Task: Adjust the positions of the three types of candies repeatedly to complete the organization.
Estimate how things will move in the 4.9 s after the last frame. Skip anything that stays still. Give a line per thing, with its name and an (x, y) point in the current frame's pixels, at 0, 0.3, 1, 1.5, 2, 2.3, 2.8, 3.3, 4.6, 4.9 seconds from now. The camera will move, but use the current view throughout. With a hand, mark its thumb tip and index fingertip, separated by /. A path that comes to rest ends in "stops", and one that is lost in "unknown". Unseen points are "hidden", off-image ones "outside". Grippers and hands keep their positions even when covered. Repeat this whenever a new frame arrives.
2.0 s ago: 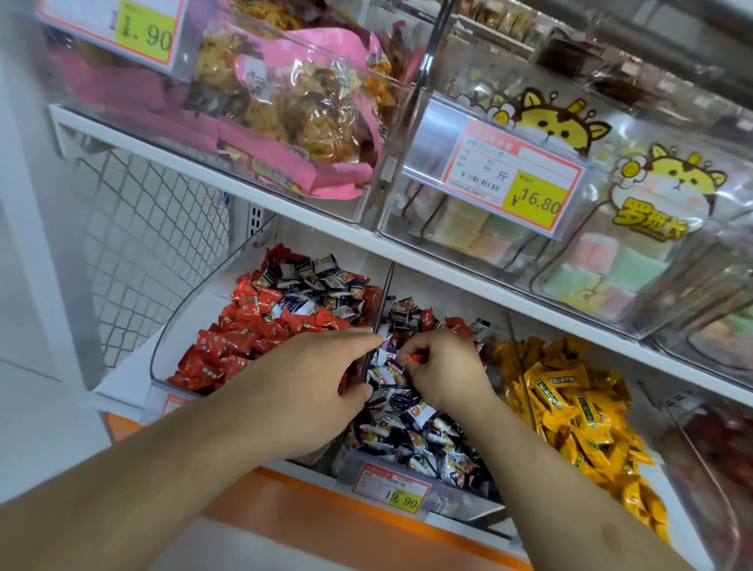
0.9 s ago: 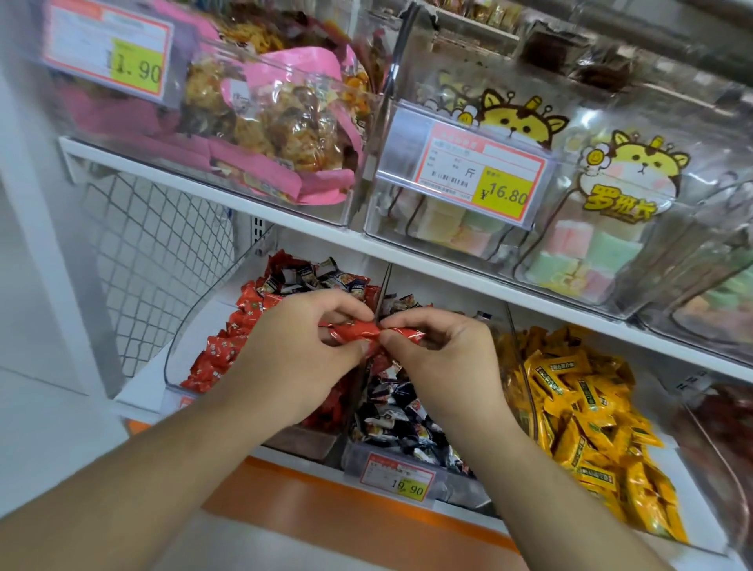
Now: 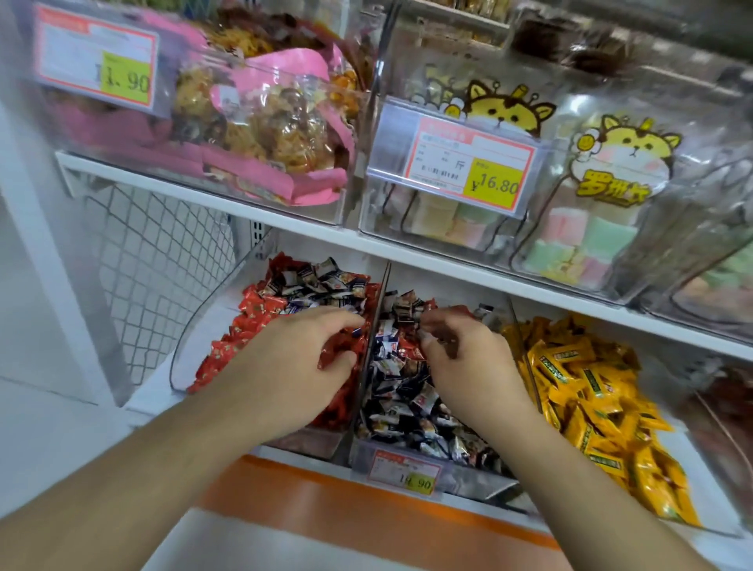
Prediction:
red wrapped candy: (409, 347) (409, 347) (423, 339) (379, 333) hidden hidden hidden hidden hidden hidden
left hand: (357, 347)/(370, 309) (393, 371)/(396, 305) (390, 376)/(398, 317) (366, 338)/(377, 320) (473, 394)/(493, 363) (506, 366)/(506, 329) (485, 363)/(487, 338) (500, 357)/(498, 338) (494, 374)/(495, 346) (487, 386)/(478, 352)
right hand: (427, 335)/(419, 313) (427, 340)/(421, 314) (433, 332)/(424, 317) (408, 341)/(413, 339) (550, 409)/(548, 380) (546, 411)/(544, 375) (546, 410)/(547, 376) (547, 410)/(548, 370) (538, 399)/(530, 367) (532, 397)/(530, 367)

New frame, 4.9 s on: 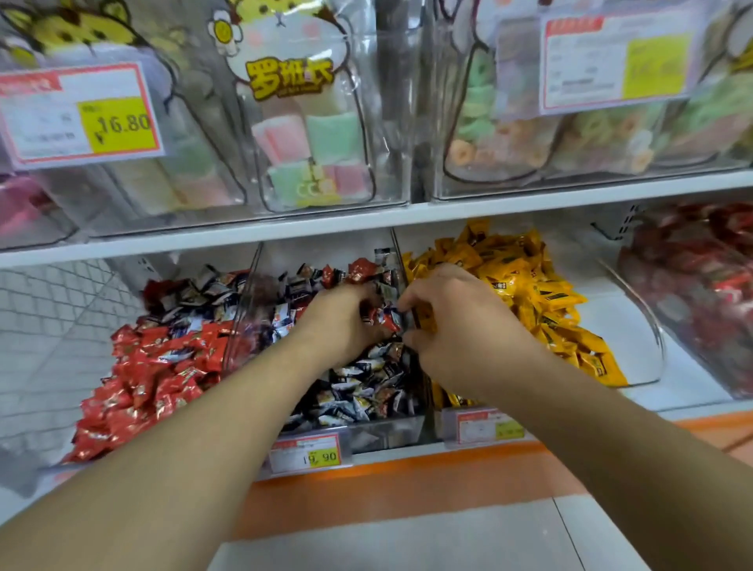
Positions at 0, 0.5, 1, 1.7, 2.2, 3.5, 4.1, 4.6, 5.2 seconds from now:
red wrapped candy: (382, 319) (371, 313) (258, 309) hidden hidden hidden hidden hidden hidden
red wrapped candy: hidden hidden hidden hidden hidden (331, 320) (187, 334) hidden hidden
left hand: (392, 332)/(379, 301) (381, 317)/(377, 313) (262, 306)/(248, 301) (255, 366)/(253, 314) (256, 375)/(263, 338) (262, 374)/(269, 344) (196, 347)/(192, 325) (240, 362)/(235, 297) (235, 363)/(231, 301)
right hand: (404, 330)/(397, 301) (405, 329)/(399, 301) (409, 330)/(394, 300) (329, 322)/(325, 301) (347, 328)/(336, 329) (346, 318)/(344, 328) (294, 320)/(284, 328) (288, 384)/(289, 345) (327, 315)/(329, 299)

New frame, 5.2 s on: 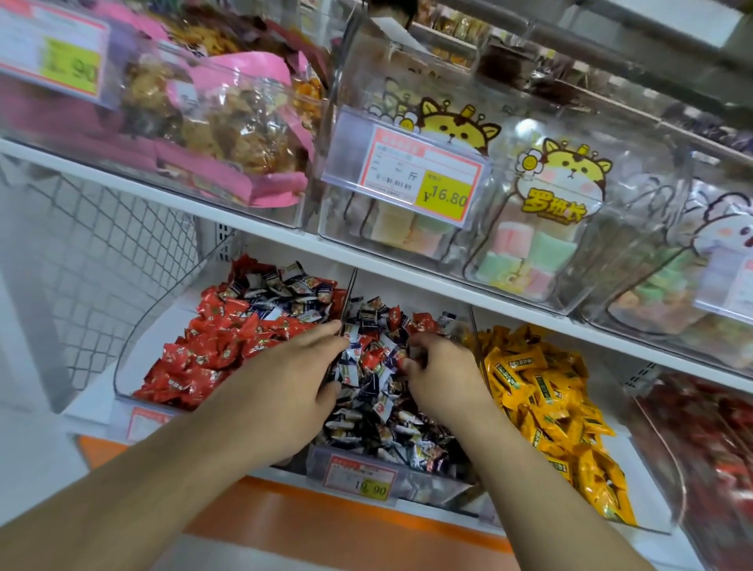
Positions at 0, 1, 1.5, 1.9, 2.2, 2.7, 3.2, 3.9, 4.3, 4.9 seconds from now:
red wrapped candy: hidden (369, 358) (369, 358) (369, 361) (382, 356) (305, 344) hidden hidden hidden hidden
left hand: (346, 373)/(357, 318) (355, 370)/(361, 316) (300, 342)/(309, 304) (333, 363)/(347, 316) (333, 365)/(344, 322) (314, 344)/(321, 331) (336, 359)/(350, 316) (352, 353)/(350, 301) (291, 336)/(301, 307) (336, 355)/(346, 320)
right hand: (406, 357)/(408, 342) (415, 356)/(408, 345) (404, 341)/(387, 330) (372, 364)/(366, 348) (396, 350)/(389, 350) (357, 344)/(353, 340) (366, 341)/(361, 319) (382, 354)/(377, 351) (420, 346)/(405, 340) (401, 353)/(390, 355)

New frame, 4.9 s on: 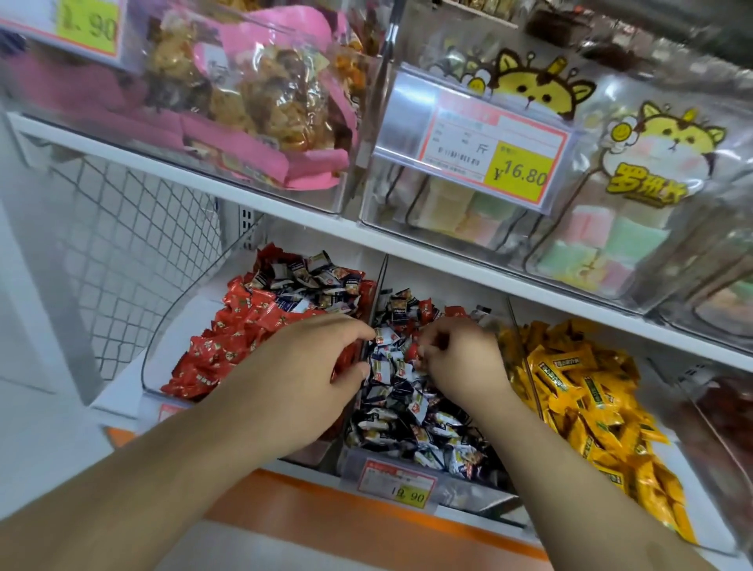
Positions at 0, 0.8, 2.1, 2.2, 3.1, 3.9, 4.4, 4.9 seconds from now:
left hand: (373, 353)/(383, 315) (357, 345)/(360, 289) (377, 358)/(380, 299) (377, 360)/(381, 299) (335, 331)/(340, 289) (383, 378)/(394, 318) stops
right hand: (435, 349)/(424, 351) (390, 340)/(389, 312) (394, 331)/(375, 329) (396, 330)/(375, 331) (400, 350)/(390, 322) (390, 367)/(373, 357) (400, 361)/(395, 371) (371, 383)/(373, 361)

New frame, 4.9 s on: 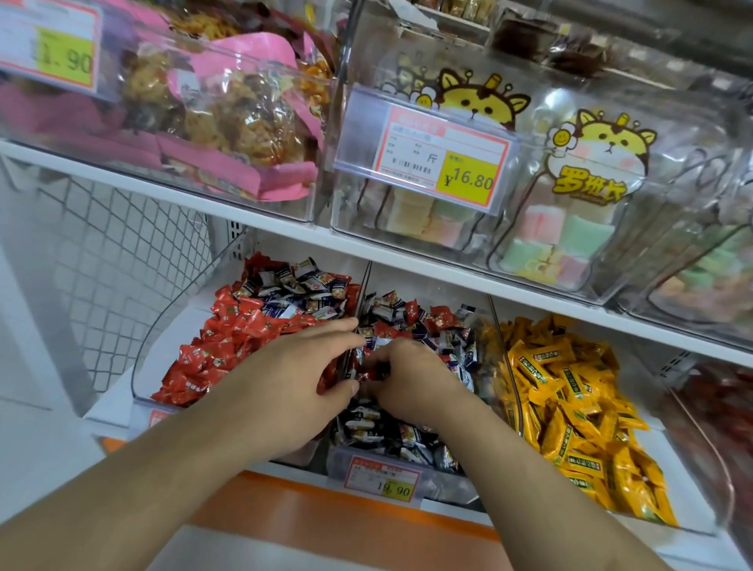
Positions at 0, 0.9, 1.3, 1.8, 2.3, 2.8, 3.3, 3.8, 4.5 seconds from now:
red wrapped candy: (373, 361) (376, 360) (362, 342) hidden hidden hidden hidden hidden hidden
red wrapped candy: hidden hidden hidden (371, 353) (375, 364) (372, 351) (368, 334) hidden hidden
left hand: (361, 375)/(373, 321) (362, 374)/(373, 319) (376, 357)/(390, 315) (354, 363)/(355, 297) (358, 379)/(365, 312) (359, 380)/(367, 316) (366, 358)/(367, 299) (332, 355)/(343, 303) (347, 362)/(355, 321)
right hand: (357, 384)/(359, 362) (395, 362)/(389, 371) (381, 344)/(376, 348) (355, 360)/(351, 351) (370, 372)/(364, 360) (363, 366)/(346, 371) (379, 325)/(377, 327) (365, 364)/(355, 365) (379, 343)/(375, 350)

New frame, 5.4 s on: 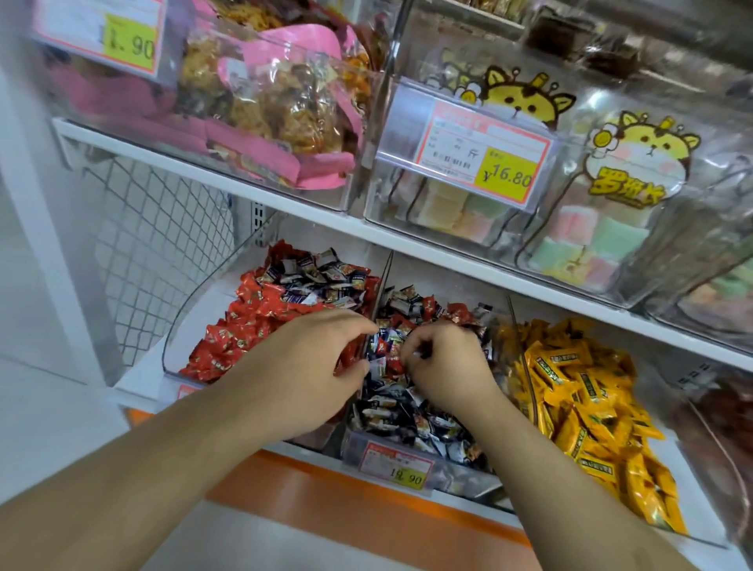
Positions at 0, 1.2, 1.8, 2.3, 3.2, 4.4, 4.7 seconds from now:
red wrapped candy: (397, 365) (386, 347) (402, 324) hidden hidden hidden hidden
left hand: (373, 351)/(385, 310) (373, 352)/(375, 302) (371, 343)/(374, 298) (342, 330)/(349, 286) (375, 360)/(387, 309) stops
right hand: (418, 357)/(407, 366) (389, 359)/(383, 330) (410, 320)/(407, 311) (397, 358)/(385, 357) (390, 386)/(378, 377) (394, 380)/(380, 372) (399, 363)/(386, 353)

